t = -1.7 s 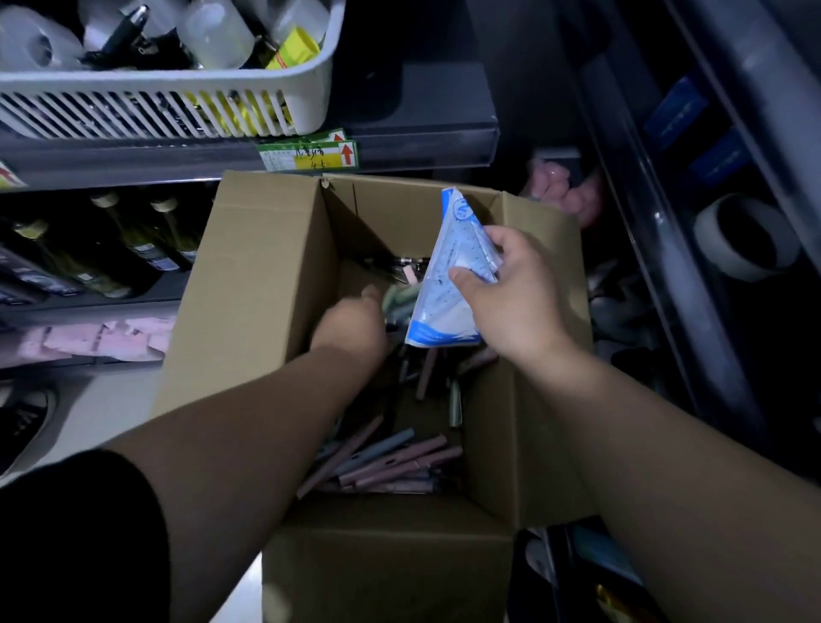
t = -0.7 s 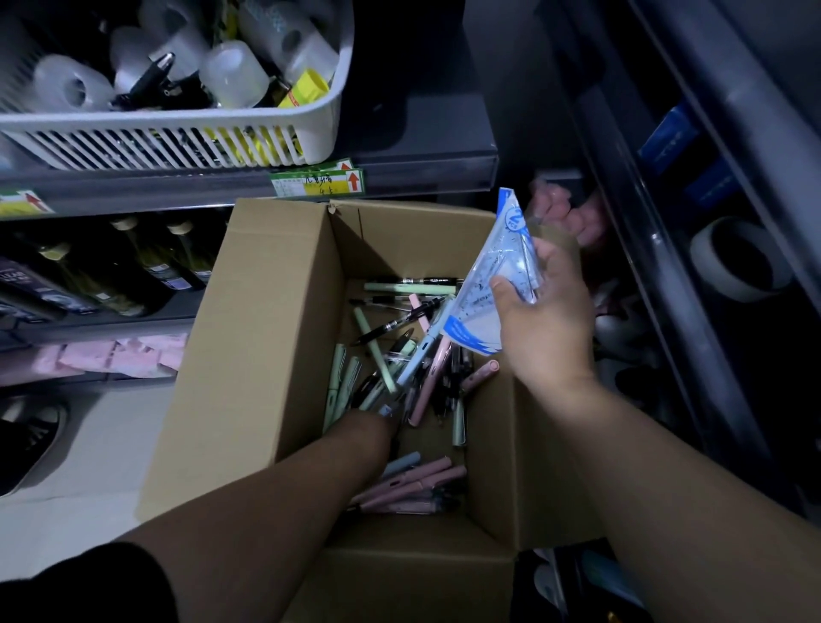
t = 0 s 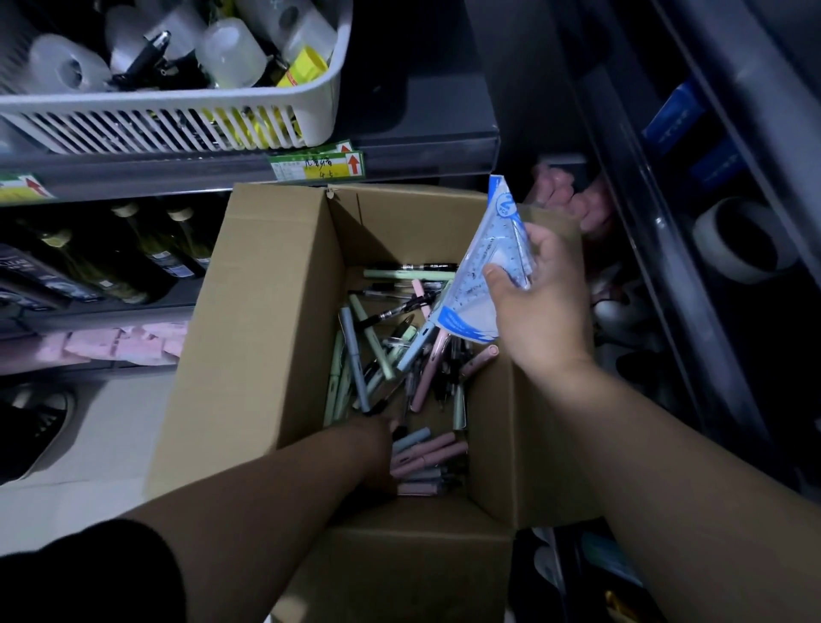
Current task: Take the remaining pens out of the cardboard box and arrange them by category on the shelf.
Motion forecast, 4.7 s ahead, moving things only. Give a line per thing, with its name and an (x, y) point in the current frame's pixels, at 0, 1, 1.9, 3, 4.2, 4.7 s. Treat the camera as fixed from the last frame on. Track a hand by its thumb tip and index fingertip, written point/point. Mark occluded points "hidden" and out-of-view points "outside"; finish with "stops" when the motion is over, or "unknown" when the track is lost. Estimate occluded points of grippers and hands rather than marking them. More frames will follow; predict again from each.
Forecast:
blue and white set square packet: (488, 267) (497, 283) (519, 321) hidden hidden hidden
bunch of pink and blue pens: (421, 453) (382, 342) (420, 343) hidden hidden hidden
left hand: (397, 488)/(396, 411) (423, 332)/(405, 344) (424, 368)/(408, 349) unknown
right hand: (491, 264)/(510, 227) (501, 279)/(518, 254) (526, 319)/(549, 294) unknown

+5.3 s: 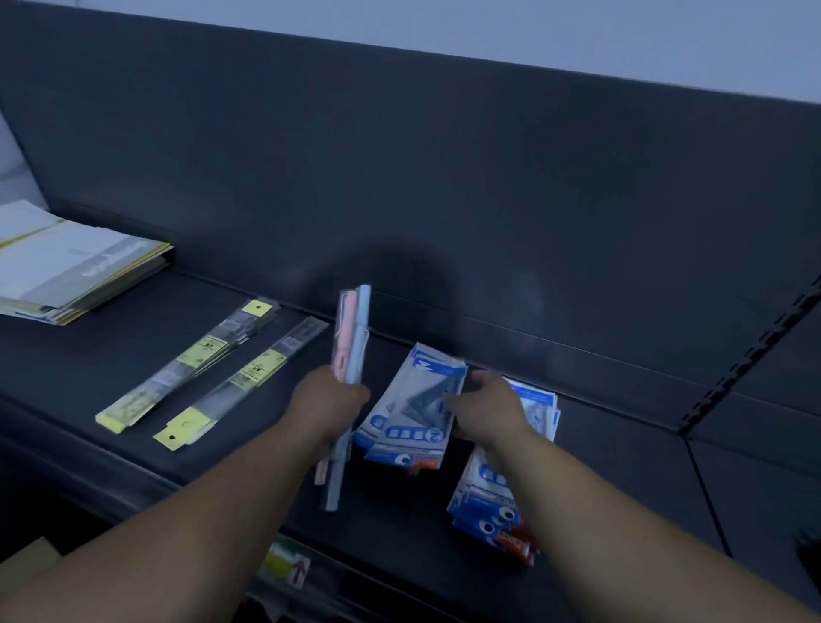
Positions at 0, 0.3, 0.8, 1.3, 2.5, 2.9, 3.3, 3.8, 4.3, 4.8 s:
blue and white set square packet: (416, 409) (416, 417) (425, 415) (428, 402) (505, 513) hidden hidden hidden hidden hidden
bunch of pink and blue pens: (343, 392) (371, 406) (383, 400) (390, 390) outside hidden hidden hidden hidden outside
left hand: (364, 388)/(357, 388) (387, 404)/(386, 399) (398, 392)/(390, 387) (404, 390)/(406, 385) outside unknown
right hand: (444, 401)/(445, 392) (415, 427)/(444, 396) (432, 416)/(466, 369) (431, 399)/(455, 373) outside unknown

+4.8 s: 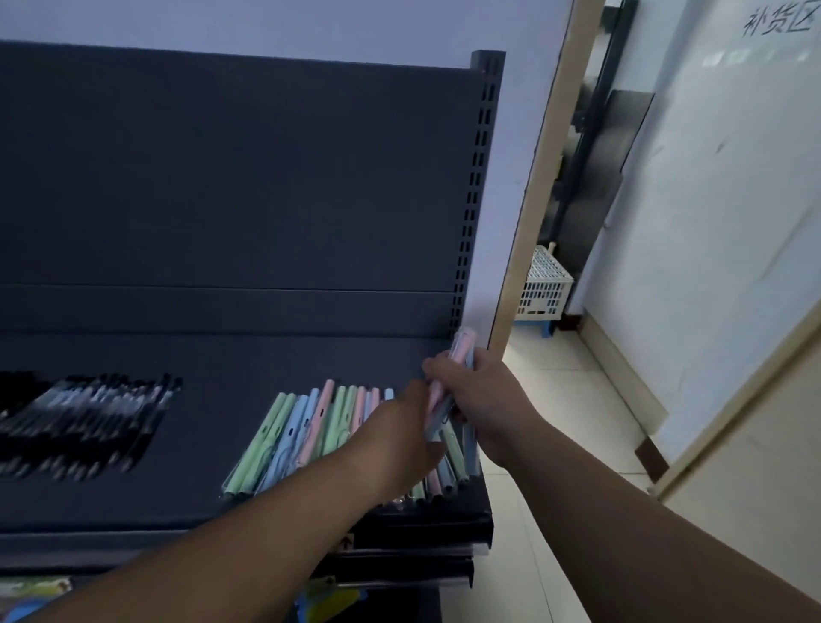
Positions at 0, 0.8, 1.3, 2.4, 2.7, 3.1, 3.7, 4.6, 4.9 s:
bunch of pink and blue pens: (452, 389) (402, 364) (378, 348) (404, 428) (419, 430) (401, 440) stops
left hand: (446, 436)/(436, 382) (365, 347)/(377, 365) (347, 374)/(348, 364) (400, 431)/(396, 385) (419, 480)/(419, 421) (426, 371)/(419, 359) (430, 384)/(426, 371) (414, 464)/(387, 396) (357, 438)/(342, 406)
right hand: (423, 361)/(431, 369) (395, 330)/(406, 332) (390, 313)/(393, 323) (399, 413)/(428, 413) (426, 406)/(440, 419) (416, 496)/(420, 414) (412, 486)/(422, 412) (418, 490)/(421, 432) (406, 470)/(417, 408)

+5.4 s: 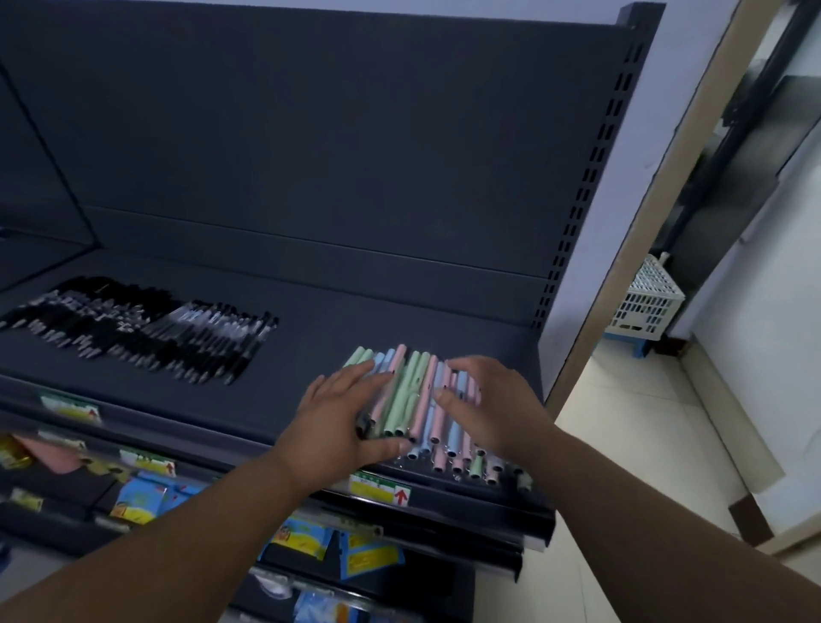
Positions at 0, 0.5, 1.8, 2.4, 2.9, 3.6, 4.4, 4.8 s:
left hand: (413, 446)/(398, 367) (381, 393)/(368, 357) outside outside outside outside outside outside
right hand: (432, 388)/(447, 356) (409, 372)/(443, 356) (80, 487)/(99, 456) outside outside outside outside outside

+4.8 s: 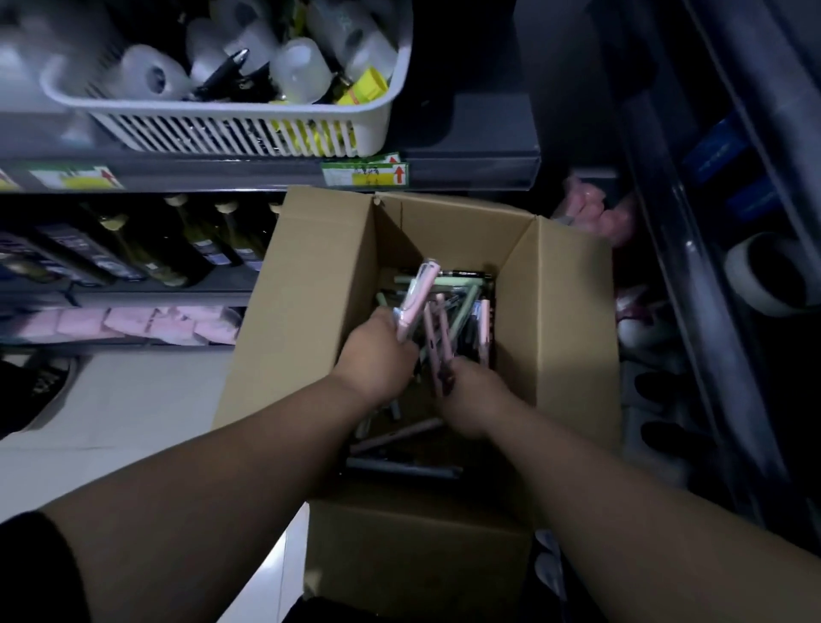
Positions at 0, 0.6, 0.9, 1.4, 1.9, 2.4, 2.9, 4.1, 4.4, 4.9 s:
bunch of pink, green and blue pens: (408, 315) (395, 332) (391, 330) (388, 338) (386, 326) (440, 328) outside hidden hidden hidden
pair of blue and pink pens: (400, 452) (400, 452) (400, 452) (371, 445) (445, 345) (660, 408) hidden hidden hidden hidden
bunch of black and clear gel pens: hidden hidden hidden (409, 320) (406, 321) (468, 319) outside hidden hidden hidden
left hand: (405, 337)/(396, 330) (402, 340)/(397, 339) (410, 338)/(402, 338) (417, 331)/(415, 325) (410, 319)/(419, 317) (482, 300)/(488, 320) outside unknown
right hand: (429, 397)/(443, 379) (447, 403)/(441, 395) (426, 400)/(418, 382) (412, 428)/(401, 413) (412, 367)/(412, 356) (527, 347)/(521, 335) outside unknown

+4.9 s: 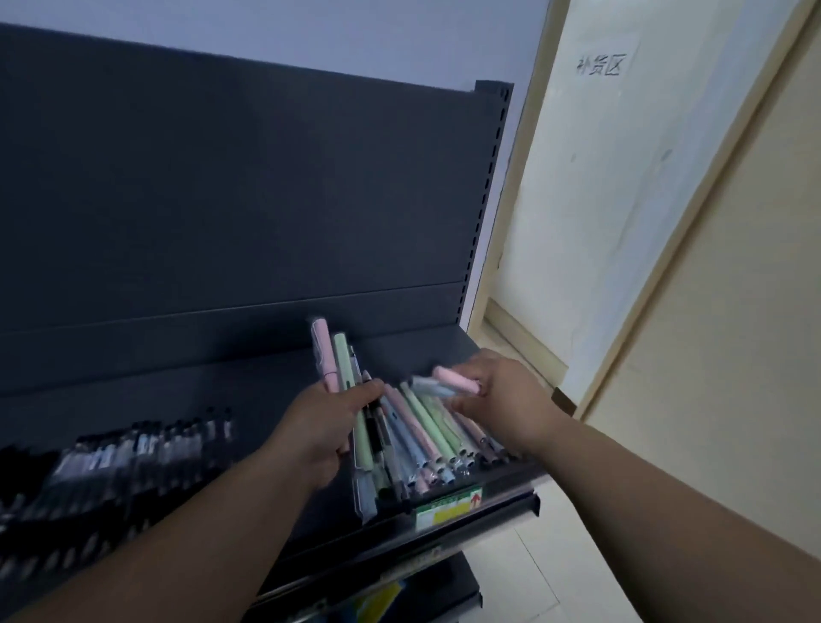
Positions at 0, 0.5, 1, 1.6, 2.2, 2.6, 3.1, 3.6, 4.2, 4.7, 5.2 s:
bunch of pink, green and blue pens: (346, 411) (343, 417) (336, 420) (333, 404) (333, 394) (355, 408) (362, 387) (366, 376) (361, 382) (348, 437) (338, 439)
pair of blue and pink pens: (446, 383) (445, 395) (469, 375) (479, 390) (479, 390) (479, 390) (479, 390) hidden hidden hidden hidden
bunch of black and clear gel pens: (371, 424) (368, 427) (365, 434) (357, 415) (359, 385) (407, 371) (431, 371) (442, 343) (472, 307) (390, 380) (371, 388)
left hand: (384, 380)/(377, 385) (375, 388)/(371, 392) (371, 386)/(362, 391) (365, 372)/(363, 372) (357, 354)/(368, 369) (368, 374)/(384, 373) (379, 357)/(396, 348) (371, 387)/(371, 390) (353, 400)/(349, 403) (336, 438)/(350, 434) (323, 415)/(321, 377)
right hand: (446, 394)/(443, 393) (442, 403)/(414, 395) (441, 360)/(451, 376) (380, 389)/(389, 415) (358, 391)/(341, 422) (391, 383)/(375, 398) (409, 379)/(396, 390) (417, 365)/(417, 371) (429, 335)/(434, 348) (375, 420)/(378, 418) (365, 436)/(376, 431)

